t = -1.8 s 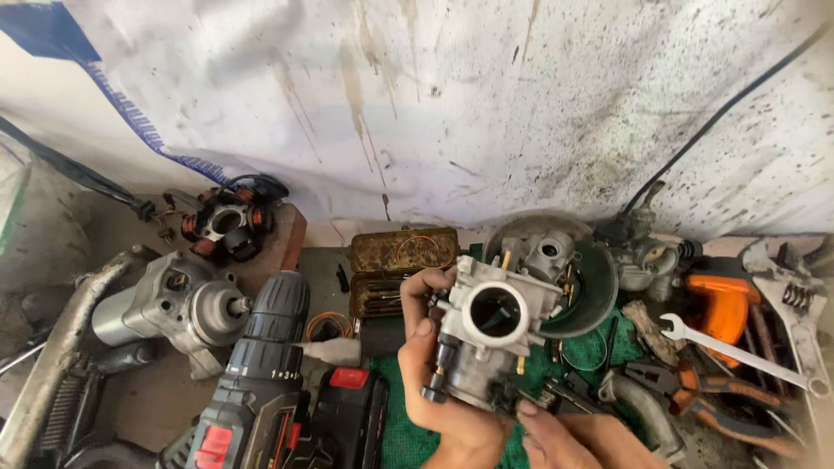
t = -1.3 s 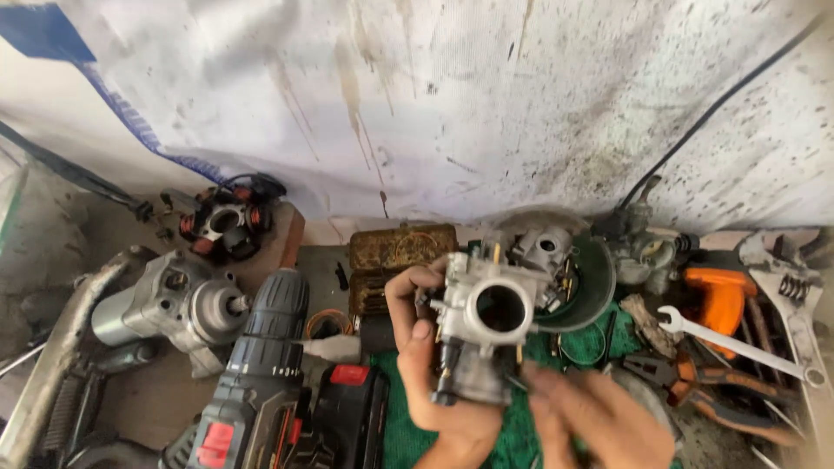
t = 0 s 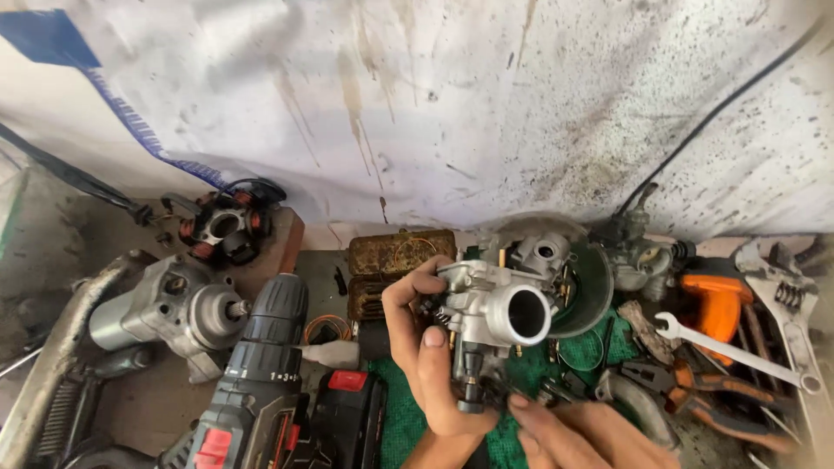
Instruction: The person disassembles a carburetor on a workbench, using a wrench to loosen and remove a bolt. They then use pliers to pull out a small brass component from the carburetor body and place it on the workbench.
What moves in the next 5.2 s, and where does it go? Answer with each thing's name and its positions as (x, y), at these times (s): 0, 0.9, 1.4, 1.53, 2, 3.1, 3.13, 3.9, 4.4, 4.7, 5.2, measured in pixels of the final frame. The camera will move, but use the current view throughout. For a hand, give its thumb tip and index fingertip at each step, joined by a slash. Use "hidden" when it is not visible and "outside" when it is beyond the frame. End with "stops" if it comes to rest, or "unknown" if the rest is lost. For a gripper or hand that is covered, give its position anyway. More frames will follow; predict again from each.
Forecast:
small metal-handled cleaning brush: (515, 396) (517, 398) (509, 400) (518, 384) (518, 387) (518, 395) (519, 393) (515, 389) (518, 383) (526, 386) (532, 377)
left hand: (435, 331)/(436, 280) (417, 314)/(485, 262) (431, 317)/(454, 279) (421, 320)/(441, 277) (423, 316)/(446, 276) (425, 312)/(448, 268) (426, 312)/(449, 270) (427, 312)/(450, 280) (424, 312)/(451, 281) (421, 313)/(462, 274) (417, 319)/(500, 279)
right hand: (536, 423)/(527, 392) (525, 420)/(519, 389) (525, 407)/(521, 381) (528, 408)/(524, 382) (541, 401)/(533, 381) (538, 411)/(530, 381) (536, 409)/(527, 380) (532, 403)/(524, 375) (538, 408)/(527, 373) (527, 400)/(525, 372) (538, 401)/(532, 372)

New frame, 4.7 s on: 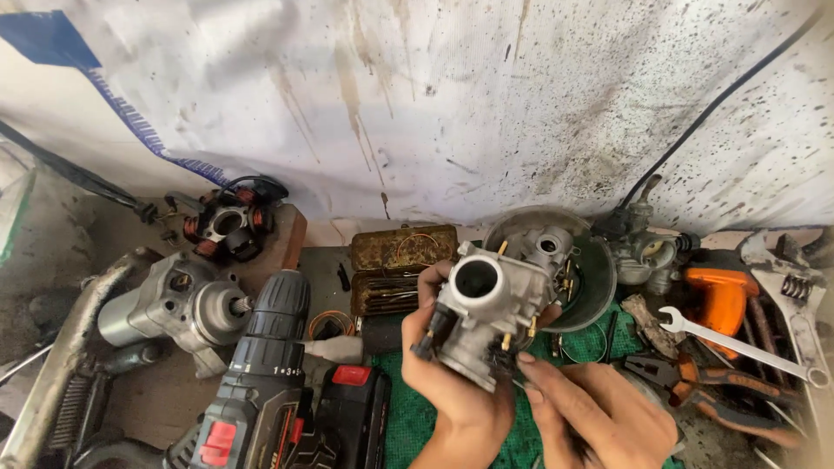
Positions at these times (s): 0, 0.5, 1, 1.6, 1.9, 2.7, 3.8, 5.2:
small metal-handled cleaning brush: (524, 380) (530, 371) (543, 413) (544, 353) (522, 380) (549, 351) (526, 368) (518, 380)
left hand: (418, 308)/(459, 270) (415, 315)/(497, 274) (412, 312)/(470, 264) (423, 302)/(467, 269) (415, 303)/(453, 261) (418, 306)/(458, 273) (419, 304)/(460, 265) (413, 301)/(445, 265)
right hand: (526, 394)/(523, 366) (537, 395)/(529, 366) (541, 418)/(530, 386) (566, 379)/(544, 339) (554, 391)/(536, 352) (565, 380)/(548, 343) (562, 398)/(549, 366) (554, 405)/(536, 367)

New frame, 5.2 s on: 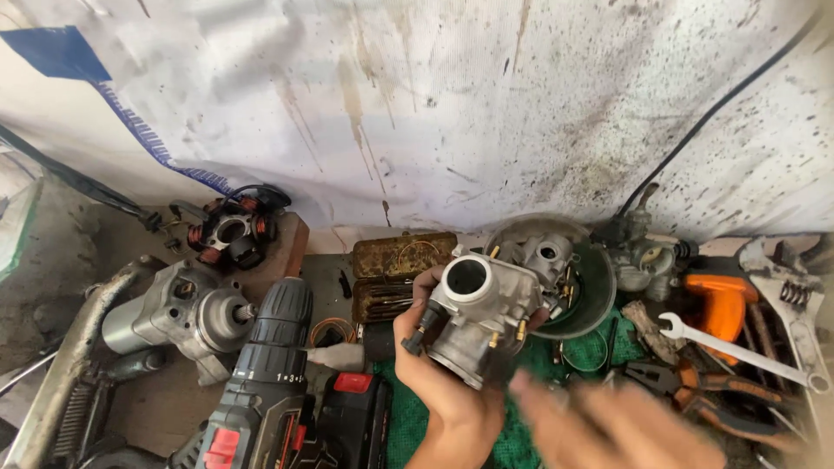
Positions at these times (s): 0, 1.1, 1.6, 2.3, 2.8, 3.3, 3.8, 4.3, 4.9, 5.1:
silver carburetor body: (480, 310) (551, 304) (520, 309) (534, 329) (523, 324) (507, 317) (511, 319) (518, 319) stops
small metal-handled cleaning brush: (519, 382) (662, 316) (639, 377) (616, 437) (557, 434) (558, 411) (565, 406) (557, 412) (539, 417) (531, 415)
left hand: (415, 303)/(447, 268) (477, 288)/(509, 276) (440, 278)/(489, 264) (475, 299)/(493, 281) (474, 303)/(473, 292) (456, 301)/(458, 286) (467, 297)/(466, 288) (477, 289)/(471, 283) (470, 287)/(473, 284) (470, 285)/(475, 285)
right hand: (555, 407)/(536, 369) (586, 320)/(624, 283) unknown

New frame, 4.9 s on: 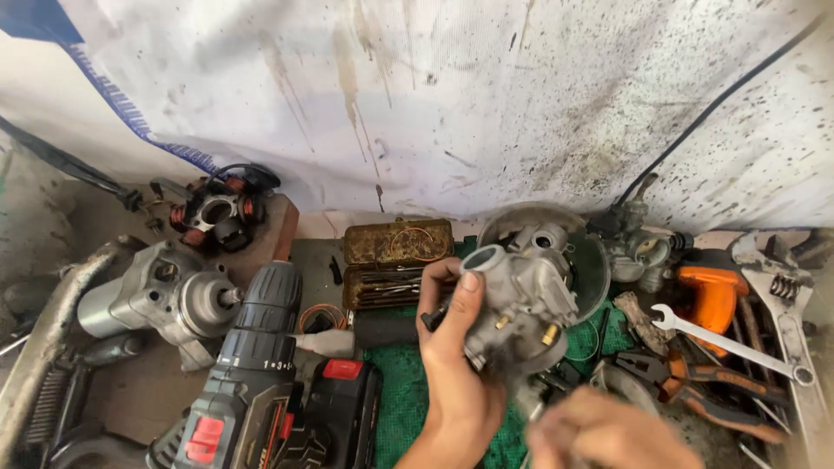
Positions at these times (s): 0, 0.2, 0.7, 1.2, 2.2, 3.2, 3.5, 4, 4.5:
silver carburetor body: (516, 307) (517, 307) (506, 307) (594, 363) (627, 395) (524, 412) (570, 363) (533, 265) (497, 262)
small metal-handled cleaning brush: (532, 408) (525, 406) (732, 430) (711, 333) (812, 416) (672, 334) (666, 322) (657, 354) (598, 383)
left hand: (468, 275)/(470, 272) (468, 273)/(472, 273) (449, 275)/(460, 270) (479, 251)/(538, 274) (488, 313)/(538, 272) (486, 285)/(571, 329) (463, 281)/(556, 292) (470, 239)/(535, 193) (455, 250)/(471, 217)
right hand: (540, 420)/(556, 430) (537, 399)/(566, 421) (619, 413)/(619, 390) (658, 349)/(676, 334) (719, 453)/(739, 431) (663, 383)/(625, 357) (717, 355)/(646, 348) (654, 358)/(678, 321) (571, 367)/(576, 345)

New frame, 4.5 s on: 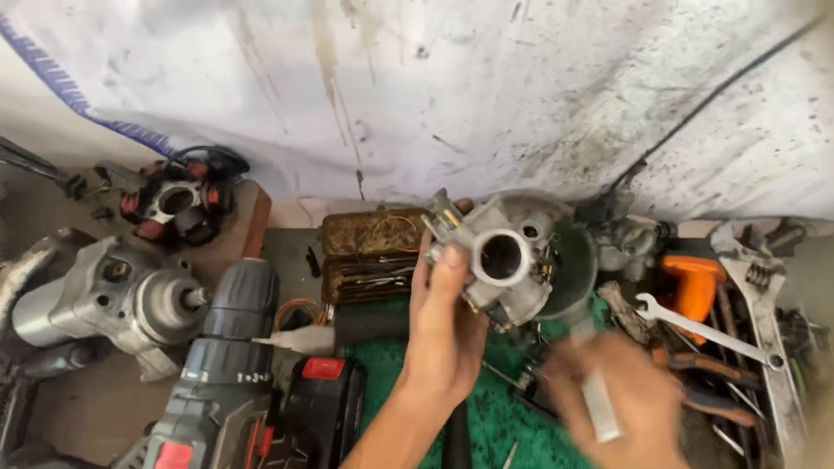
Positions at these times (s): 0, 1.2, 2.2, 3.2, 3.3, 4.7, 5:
silver carburetor body: (493, 264) (460, 389) (500, 333) (484, 357) (490, 356) (458, 355) (487, 349)
small metal-handled cleaning brush: (593, 384) (722, 417) hidden hidden hidden hidden hidden
orange-handled pliers: (680, 374) (667, 361) (709, 382) (599, 420) (600, 416) (642, 400) (699, 343)
left hand: (450, 254)/(462, 215) outside/(429, 403) (480, 368)/(475, 295) (517, 384)/(442, 344) (522, 401)/(458, 365) (501, 399)/(440, 359) (492, 396)/(450, 312)
right hand: (564, 368)/(570, 346) (697, 414)/(702, 376) (678, 415)/(692, 379) (587, 448)/(587, 394) (587, 451)/(586, 394) (624, 450)/(621, 392) (677, 371)/(715, 342)

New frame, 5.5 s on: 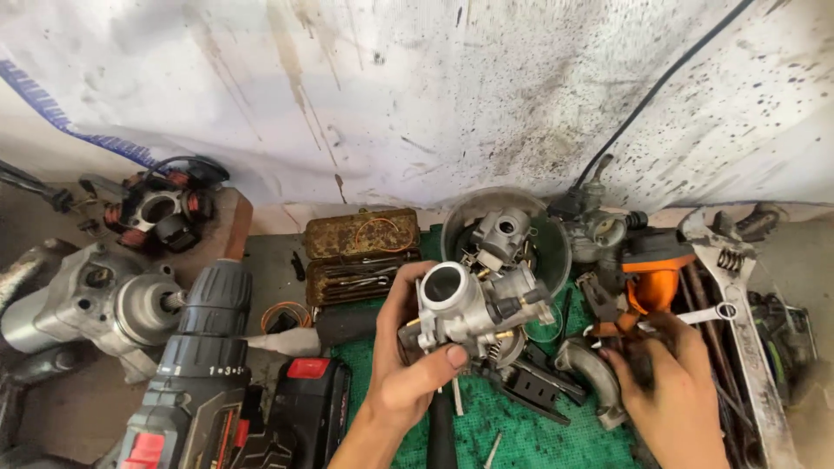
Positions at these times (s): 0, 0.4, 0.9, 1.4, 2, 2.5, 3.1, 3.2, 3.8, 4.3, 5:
silver carburetor body: (476, 313) (450, 273) (471, 169) (460, 178) (464, 173) (452, 164) (455, 152) (457, 150) (443, 139) (456, 144) (452, 146)
left hand: (456, 359)/(445, 278) (430, 305)/(413, 228) (444, 207)/(440, 109) (440, 193)/(435, 121) (443, 194)/(437, 125) (430, 190)/(425, 111) (444, 186)/(429, 110) (458, 179)/(422, 90) (434, 169)/(400, 81) (450, 166)/(420, 87) (441, 168)/(413, 92)
right hand: (613, 356)/(641, 327) (606, 283)/(613, 251) (580, 209)/(566, 181) (525, 224)/(526, 183) (520, 211)/(534, 169) (510, 207)/(518, 158) (507, 186)/(514, 144) (508, 181)/(522, 139) (492, 177)/(509, 144) (498, 192)/(513, 155) (504, 173)/(513, 149)

